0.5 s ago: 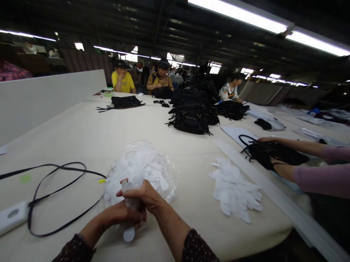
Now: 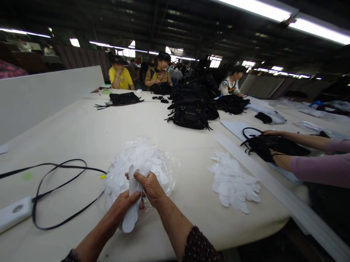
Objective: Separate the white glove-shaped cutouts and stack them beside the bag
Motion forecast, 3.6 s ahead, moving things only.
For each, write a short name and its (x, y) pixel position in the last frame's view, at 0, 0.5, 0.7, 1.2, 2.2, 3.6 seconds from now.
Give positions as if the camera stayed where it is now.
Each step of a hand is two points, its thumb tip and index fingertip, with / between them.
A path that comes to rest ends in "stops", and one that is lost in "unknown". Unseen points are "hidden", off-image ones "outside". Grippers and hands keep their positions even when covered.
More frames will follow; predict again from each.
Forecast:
bunch of white cutouts: (132, 199) (125, 206) (126, 207) (129, 205) (126, 209) (125, 211)
left hand: (141, 189)/(142, 195) (133, 197)/(134, 200) (134, 199)/(134, 201) (136, 201)/(135, 203) (133, 203)/(133, 209) (131, 202)/(130, 210)
right hand: (136, 173)/(133, 175) (133, 187)/(138, 188) (135, 188)/(139, 190) (141, 192)/(141, 192) (137, 198)/(139, 198) (132, 196)/(133, 194)

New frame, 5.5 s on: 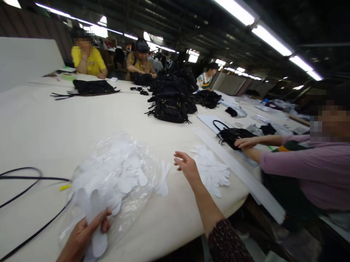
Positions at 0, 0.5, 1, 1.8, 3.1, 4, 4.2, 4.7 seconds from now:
bunch of white cutouts: (95, 222) (92, 224) (94, 225) (92, 224) (93, 226) (93, 228) (91, 228) (85, 224)
white glove-shaped cutout: hidden hidden (112, 192) (124, 192) (108, 200) (105, 212) (104, 216) (123, 204)
left hand: (107, 208)/(110, 215) (101, 209)/(107, 218) (103, 210)/(106, 225) (99, 207)/(105, 215) (104, 212)/(108, 220) (105, 212)/(107, 224) (103, 212)/(107, 224) (94, 209)/(103, 212)
right hand: (174, 160)/(174, 154) (107, 201)/(108, 201) (105, 196)/(107, 199) (125, 181)/(129, 180) (102, 208)/(103, 209) (104, 207)/(104, 206) (105, 207)/(104, 207) (131, 193)/(134, 188)

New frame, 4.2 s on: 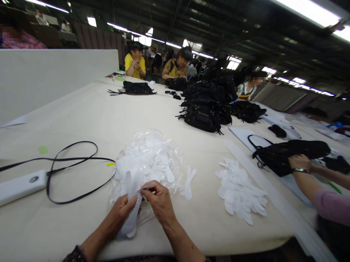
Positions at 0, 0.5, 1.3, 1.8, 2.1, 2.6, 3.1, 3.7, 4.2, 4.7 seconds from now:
white glove-shaped cutout: (139, 198) (155, 194) (190, 184) (190, 184) (190, 184) (190, 184) (190, 184) (190, 184) hidden hidden
white glove-shaped cutout: hidden hidden hidden hidden hidden (144, 198) (140, 196) (137, 205) (171, 194) (186, 187)
left hand: (139, 194)/(139, 206) (133, 190)/(137, 195) (137, 193)/(138, 201) (137, 195)/(136, 209) (137, 195)/(137, 206) (135, 193)/(137, 198) (136, 193)/(135, 200) (137, 194)/(138, 204) (136, 192)/(138, 197) (137, 194)/(137, 197)
right hand: (143, 191)/(142, 190) (165, 186)/(166, 183) (198, 174)/(196, 170) (138, 188)/(141, 190) (142, 185)/(139, 187) (146, 185)/(148, 187) (141, 182)/(142, 185) (142, 183)/(145, 185) (181, 173)/(183, 175) (195, 173)/(195, 168)

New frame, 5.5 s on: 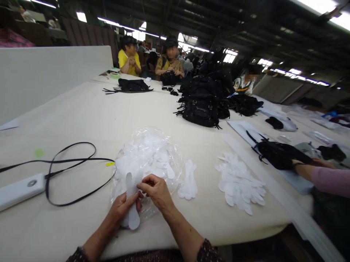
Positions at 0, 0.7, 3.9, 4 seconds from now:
bunch of white cutouts: (132, 201) (130, 198) hidden (130, 191)
white glove-shaped cutout: hidden (144, 188) (153, 183) (155, 180)
right hand: (138, 184)/(142, 186) (150, 176)/(147, 174) (156, 176)/(153, 178) (157, 174)/(155, 177)

